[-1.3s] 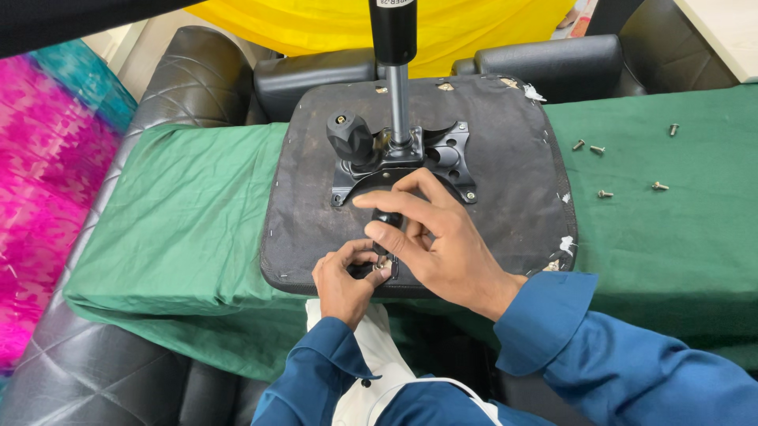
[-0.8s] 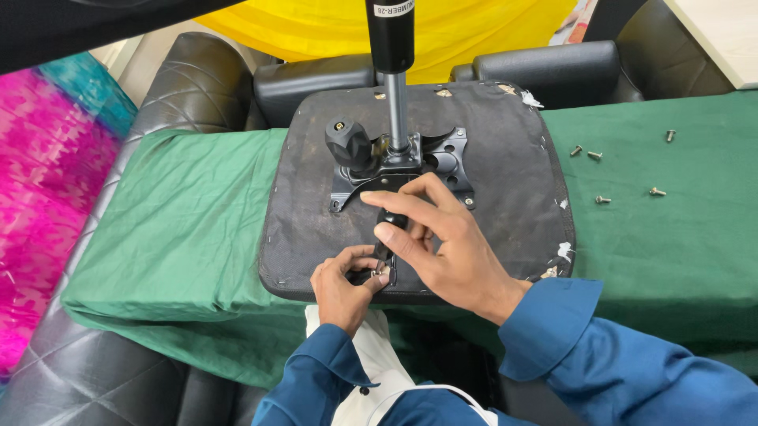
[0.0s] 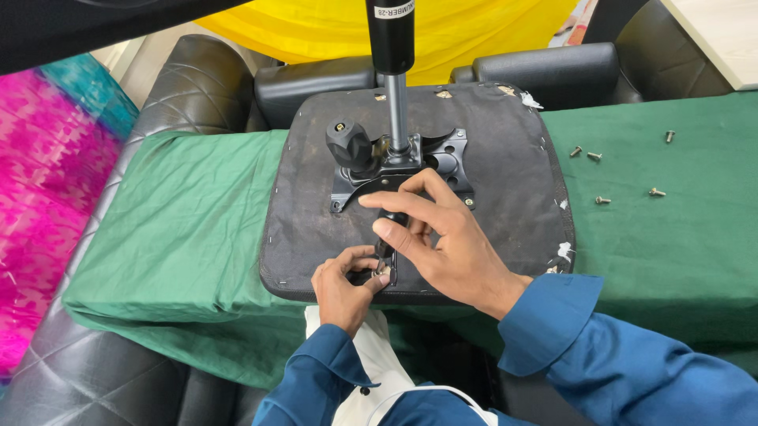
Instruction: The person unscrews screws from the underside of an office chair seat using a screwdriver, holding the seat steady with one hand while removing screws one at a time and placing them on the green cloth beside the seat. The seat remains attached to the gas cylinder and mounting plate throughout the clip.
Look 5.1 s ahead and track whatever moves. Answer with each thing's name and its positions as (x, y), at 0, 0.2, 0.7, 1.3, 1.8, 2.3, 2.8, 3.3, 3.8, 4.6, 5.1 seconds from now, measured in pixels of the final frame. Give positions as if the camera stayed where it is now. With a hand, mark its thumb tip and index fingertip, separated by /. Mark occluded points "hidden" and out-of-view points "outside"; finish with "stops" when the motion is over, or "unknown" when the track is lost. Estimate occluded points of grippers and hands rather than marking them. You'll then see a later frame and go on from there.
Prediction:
right hand: (384, 227)/(364, 201) (387, 226)/(366, 198) (386, 233)/(364, 199) (382, 226)/(370, 192) (380, 223)/(362, 187) (383, 220)/(359, 189) (393, 220)/(368, 187) (394, 220)/(367, 183) (388, 223)/(361, 186) (381, 224)/(365, 188) (376, 226)/(357, 183)

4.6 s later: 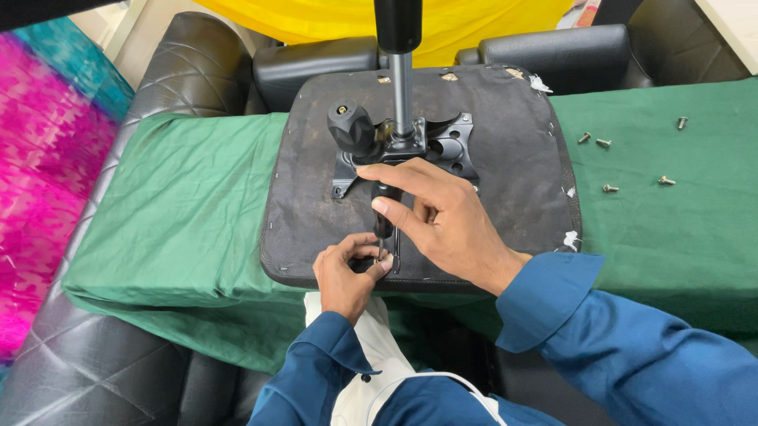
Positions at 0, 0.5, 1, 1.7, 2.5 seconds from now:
black-handled screwdriver: (384, 220) (378, 220) (390, 219) (560, 183) (612, 178)
right hand: (381, 209)/(364, 172) (375, 211)/(356, 167) (379, 220)/(382, 186) (630, 173)/(626, 183) (615, 195)/(640, 193)

